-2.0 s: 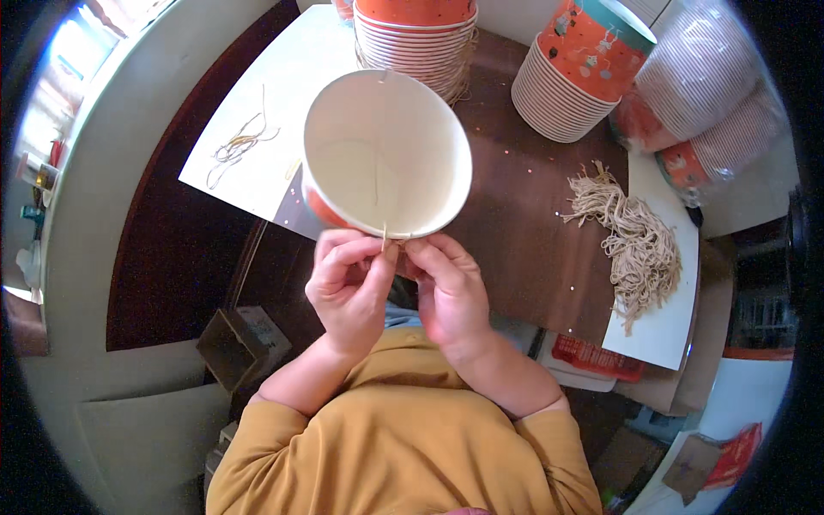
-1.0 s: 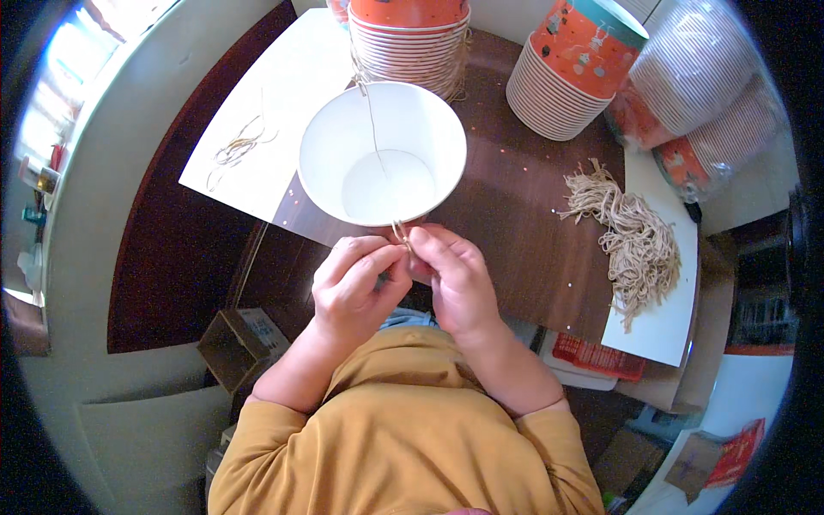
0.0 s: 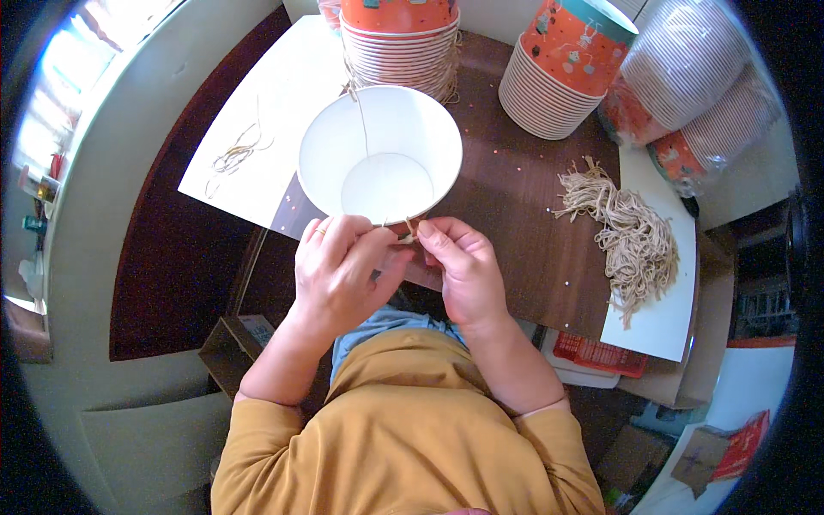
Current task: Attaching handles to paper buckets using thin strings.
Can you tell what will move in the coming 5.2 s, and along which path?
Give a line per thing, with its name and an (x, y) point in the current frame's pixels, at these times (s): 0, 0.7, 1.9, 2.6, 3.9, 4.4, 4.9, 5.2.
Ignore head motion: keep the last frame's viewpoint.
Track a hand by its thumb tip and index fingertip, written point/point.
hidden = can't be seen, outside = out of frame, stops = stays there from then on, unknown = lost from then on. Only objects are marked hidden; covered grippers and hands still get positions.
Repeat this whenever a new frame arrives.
orange paper bucket: (380, 157) (386, 159) (395, 159) (388, 174) (387, 180) (400, 69) outside outside
thin beige string: (408, 234) (413, 231) (415, 237) (388, 260) (415, 190) (515, 110) (407, 129) (418, 130)
left hand: (397, 251)/(390, 239) (397, 263)/(413, 239) (392, 259)/(401, 252) (382, 301)/(362, 292) (364, 282)/(356, 289) (194, 169)/(244, 101) outside outside
right hand: (424, 225)/(413, 229) (427, 235)/(416, 242) (444, 212)/(434, 220) (412, 266)/(410, 257) (425, 257)/(431, 208) (496, 70)/(494, 34) outside outside

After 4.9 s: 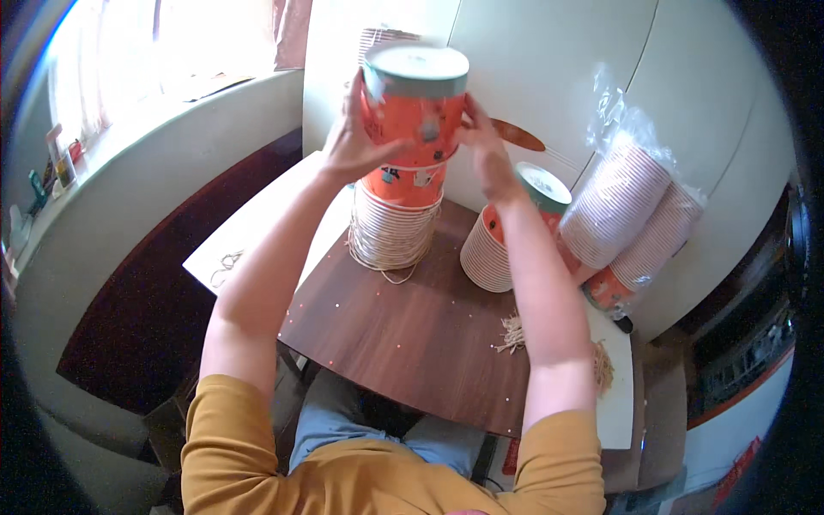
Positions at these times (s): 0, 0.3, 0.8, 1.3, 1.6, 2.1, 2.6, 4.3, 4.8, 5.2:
orange paper bucket: (412, 106) (417, 150) (411, 163) stops
orange paper bucket: (538, 196) (538, 196) (525, 205) (597, 141) (519, 247) (448, 330) stops
thin beige string: hidden hidden hidden hidden hidden hidden (546, 302) (446, 276) (419, 300) (413, 301)
left hand: (411, 144)/(352, 71) (423, 168)/(370, 114) (413, 268)/(397, 220) (435, 329)/(434, 293) (464, 336)/(454, 276) (407, 372)/(414, 365) (410, 364)/(420, 342) (434, 279)/(436, 269) (396, 297)/(403, 291) (396, 299)/(403, 293)
right hand: (460, 131)/(458, 89) (449, 168)/(444, 139) (535, 197)/(547, 190) (629, 136)/(640, 135) (585, 293)/(583, 287) (555, 315)/(556, 315) (550, 290)/(550, 289) (454, 279)/(451, 280) (422, 300)/(424, 309) (419, 299)/(421, 307)

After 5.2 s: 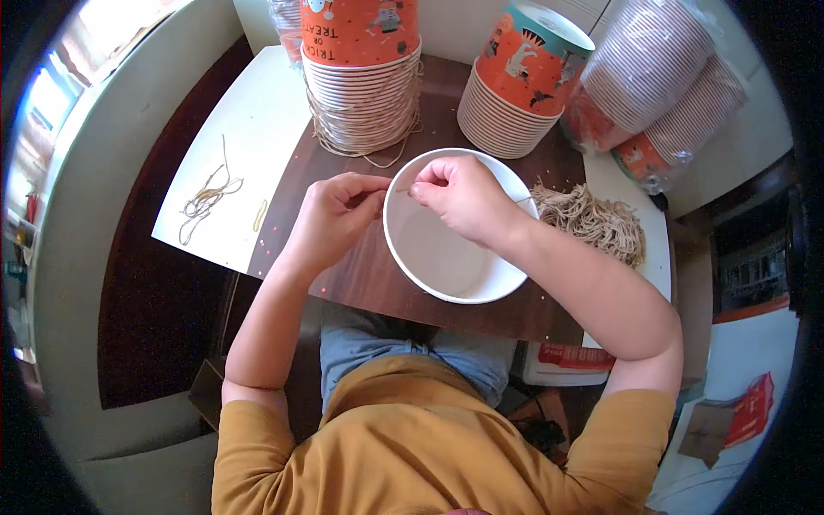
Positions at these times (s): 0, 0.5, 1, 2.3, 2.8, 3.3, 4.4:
orange paper bucket: (458, 229) (462, 229) (451, 240) (500, 223) (505, 242) (504, 229) (522, 258)
thin beige string: (404, 192) (396, 190) (434, 205) (464, 298) (465, 341) (436, 335) (459, 300)
left hand: (380, 196)/(388, 185) (385, 199)/(391, 186) (358, 233)/(365, 238) (460, 261)/(454, 253) (460, 303)/(463, 243) (438, 294)/(462, 240) (444, 308)/(469, 284)
right hand: (412, 189)/(417, 199) (404, 189)/(409, 199) (486, 186)/(492, 189) (478, 306)/(469, 294) (390, 424)/(369, 394) (439, 300)/(455, 284) (471, 300)/(476, 290)

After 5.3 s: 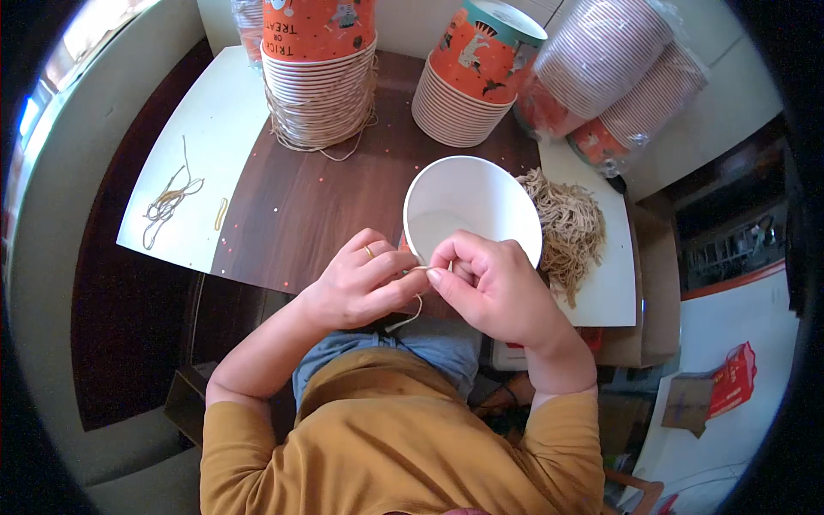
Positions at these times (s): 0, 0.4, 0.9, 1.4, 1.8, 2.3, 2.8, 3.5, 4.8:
orange paper bucket: (472, 219) (483, 229) (453, 205) (363, 170) (342, 170) (331, 175) (332, 174) (326, 172) (297, 181)
thin beige string: (420, 281) (436, 288) (411, 264) (365, 251) (344, 255) (348, 258) (350, 258) (349, 259) (324, 266)
left hand: (412, 289)/(427, 275) (423, 299)/(440, 283) (393, 266)/(394, 255) (355, 243)/(361, 243) (336, 245)/(339, 245) (341, 254)/(338, 249) (344, 260)/(340, 250) (343, 256)/(340, 252) (315, 266)/(313, 261)
right hand: (437, 276)/(444, 274) (457, 296)/(463, 293) (442, 285)/(449, 274) (386, 243)/(383, 238) (374, 240)/(356, 240) (365, 244)/(351, 239) (367, 243)/(352, 239) (372, 230)/(351, 236) (343, 238)/(327, 240)

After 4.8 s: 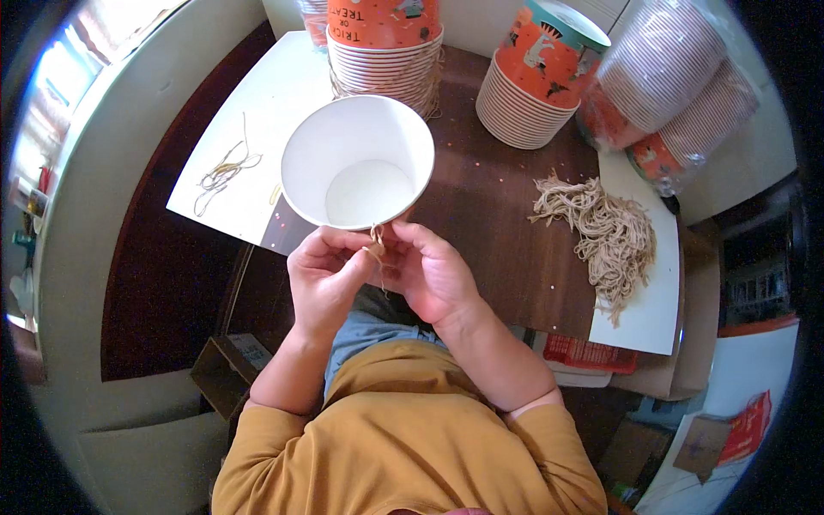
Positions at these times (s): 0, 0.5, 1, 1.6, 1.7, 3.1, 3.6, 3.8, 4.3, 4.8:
thin beige string: (376, 250) (370, 249) (373, 251) (370, 242) (366, 244) (367, 233) (374, 230) (380, 228) (364, 228) (367, 227)
left hand: (368, 249)/(366, 243) (365, 250)/(362, 244) (363, 253)/(365, 242) (367, 260)/(360, 230) (370, 262)/(361, 231) (348, 238)/(352, 227) (355, 229)/(365, 231) (367, 227)/(372, 228) (364, 238)/(344, 219) (347, 229)/(344, 224)
right hand: (398, 224)/(383, 225) (387, 228)/(368, 232) (391, 260)/(388, 245) (387, 255)/(392, 246) (384, 254)/(388, 245) (389, 232)/(374, 236) (388, 234)/(380, 236) (387, 236)/(387, 237) (383, 234)/(386, 236) (385, 224)/(384, 226)

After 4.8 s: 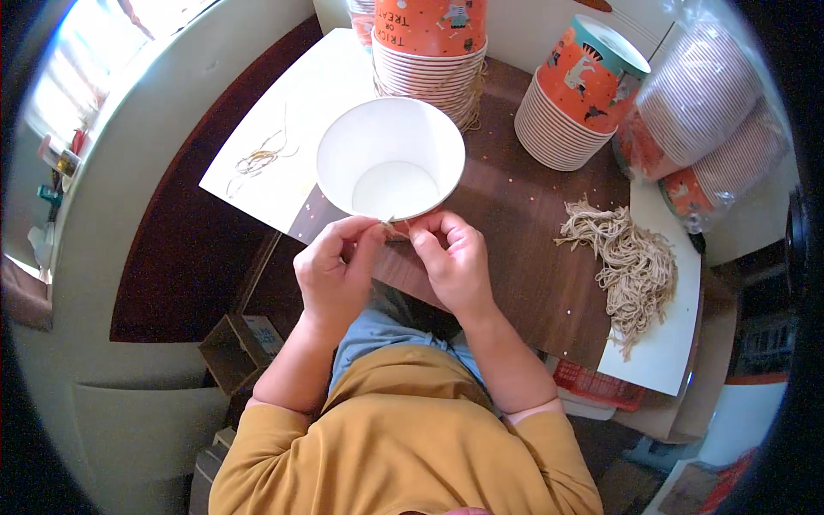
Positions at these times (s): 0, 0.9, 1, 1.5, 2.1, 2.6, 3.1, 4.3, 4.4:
thin beige string: (394, 229) (390, 230) (389, 230) (393, 231) (385, 228) (386, 228) (386, 227) (378, 252) (377, 258)
left hand: (374, 229)/(372, 224) (374, 230)/(374, 220) (379, 233)/(380, 221) (379, 229)/(381, 231) (386, 236)/(388, 226) (371, 233)/(374, 227) (373, 232)/(374, 235) (356, 280)/(348, 281) (358, 285)/(351, 286)
right hand: (412, 229)/(411, 230) (405, 245)/(408, 235) (407, 248)/(408, 235) (417, 243)/(416, 232) (406, 240)/(404, 228) (411, 234)/(414, 226) (418, 229)/(416, 221) (391, 252)/(386, 244) (390, 252)/(385, 244)

